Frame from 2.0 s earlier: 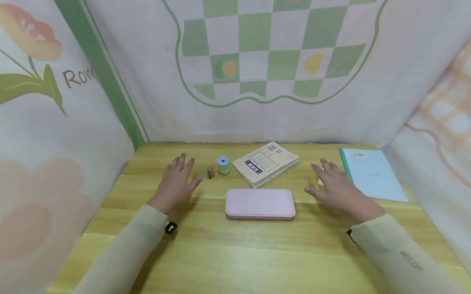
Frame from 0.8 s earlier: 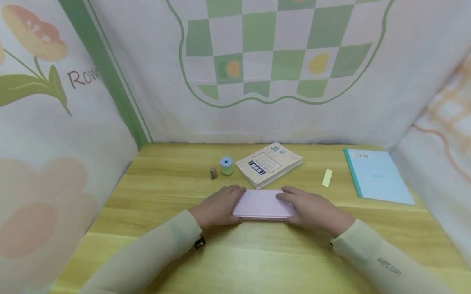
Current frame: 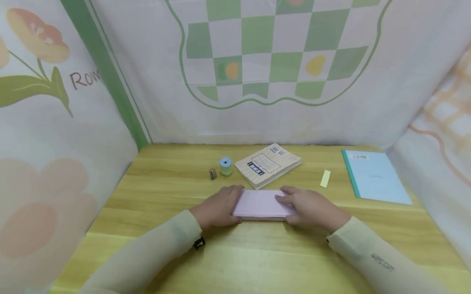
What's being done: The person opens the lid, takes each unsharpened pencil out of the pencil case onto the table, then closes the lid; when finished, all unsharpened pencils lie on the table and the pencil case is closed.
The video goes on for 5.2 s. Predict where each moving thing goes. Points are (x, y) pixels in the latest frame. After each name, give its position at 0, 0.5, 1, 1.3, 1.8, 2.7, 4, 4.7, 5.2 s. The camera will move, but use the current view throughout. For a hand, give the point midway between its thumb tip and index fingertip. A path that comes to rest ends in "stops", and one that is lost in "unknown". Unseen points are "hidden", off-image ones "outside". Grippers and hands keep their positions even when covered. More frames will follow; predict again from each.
pink pencil case: (263, 204) (262, 204) (262, 197) stops
yellow pencil: hidden hidden hidden hidden hidden hidden (267, 204) (288, 194) (331, 197)
right hand: (291, 206) (290, 199) (294, 168) (295, 166) unknown

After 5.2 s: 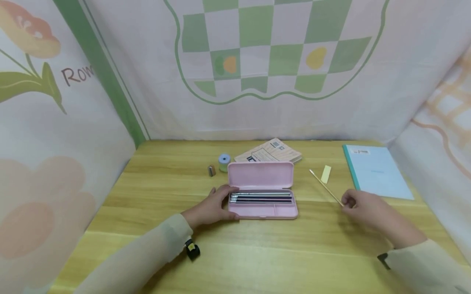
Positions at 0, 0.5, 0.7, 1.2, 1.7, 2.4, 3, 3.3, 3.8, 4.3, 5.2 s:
dark green pencil: hidden hidden hidden hidden hidden (261, 197) (272, 189) (317, 178) (329, 199) (330, 198) (332, 202)
right hand: (352, 207) (351, 210) (348, 207) (295, 206) (281, 200) (280, 202) (297, 196) (329, 187) (345, 204) (339, 203) (278, 201)

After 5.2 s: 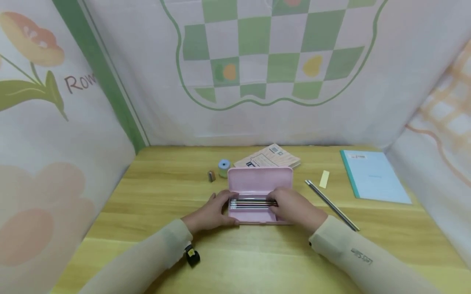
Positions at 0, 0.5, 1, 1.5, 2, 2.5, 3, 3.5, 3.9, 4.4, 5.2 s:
black striped pencil: hidden hidden hidden (263, 201) (274, 201) (327, 188) (325, 201) (319, 201) (320, 206) stops
right hand: (278, 206) (279, 208) (279, 208) (279, 209) (293, 204) (343, 196) (341, 207) (323, 203) (283, 210) (279, 211) (287, 209)

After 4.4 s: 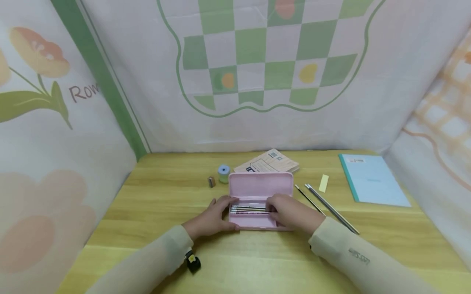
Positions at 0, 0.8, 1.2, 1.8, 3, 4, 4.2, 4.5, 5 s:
red striped pencil: (261, 212) (263, 209) (292, 199) (329, 205) hidden hidden hidden hidden hidden
dark gray pencil: hidden hidden hidden hidden (261, 208) (261, 208) (271, 203) (315, 191) (332, 198)
right hand: (278, 214) (286, 213) (315, 207) (347, 210) (276, 208) (279, 210) (290, 207) (324, 194) (345, 203)

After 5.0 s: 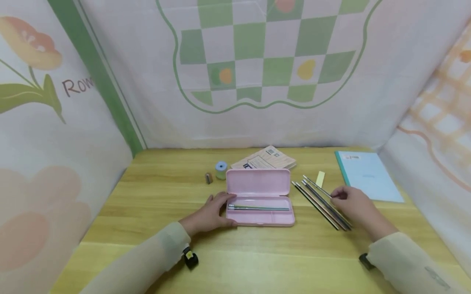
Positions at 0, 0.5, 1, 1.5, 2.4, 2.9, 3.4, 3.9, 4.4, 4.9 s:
teal pencil: (259, 209) (259, 209) (259, 209) (260, 210) (276, 199) (326, 197) (327, 203) stops
right hand: (341, 200) (327, 202) (279, 209) (277, 209) (296, 204) (342, 204) (344, 211) (306, 206) (271, 209) (271, 209)

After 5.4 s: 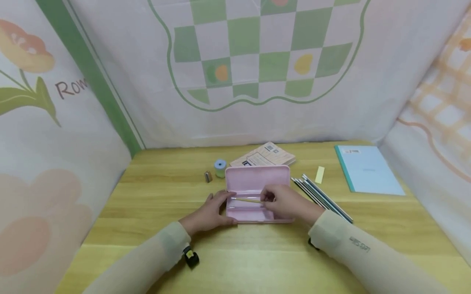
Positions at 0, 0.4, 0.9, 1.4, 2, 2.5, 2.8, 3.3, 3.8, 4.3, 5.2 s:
yellow pencil: (260, 202) (283, 190) (329, 186) (331, 197) hidden hidden hidden hidden hidden hidden hidden
pink striped pencil: hidden hidden hidden hidden hidden (259, 208) (259, 208) (260, 206) (298, 179) (334, 188) (332, 196)
right hand: (273, 204) (297, 192) (340, 189) (335, 192) (275, 202) (270, 206) (272, 208) (272, 207) (307, 183) (344, 191) (337, 193)

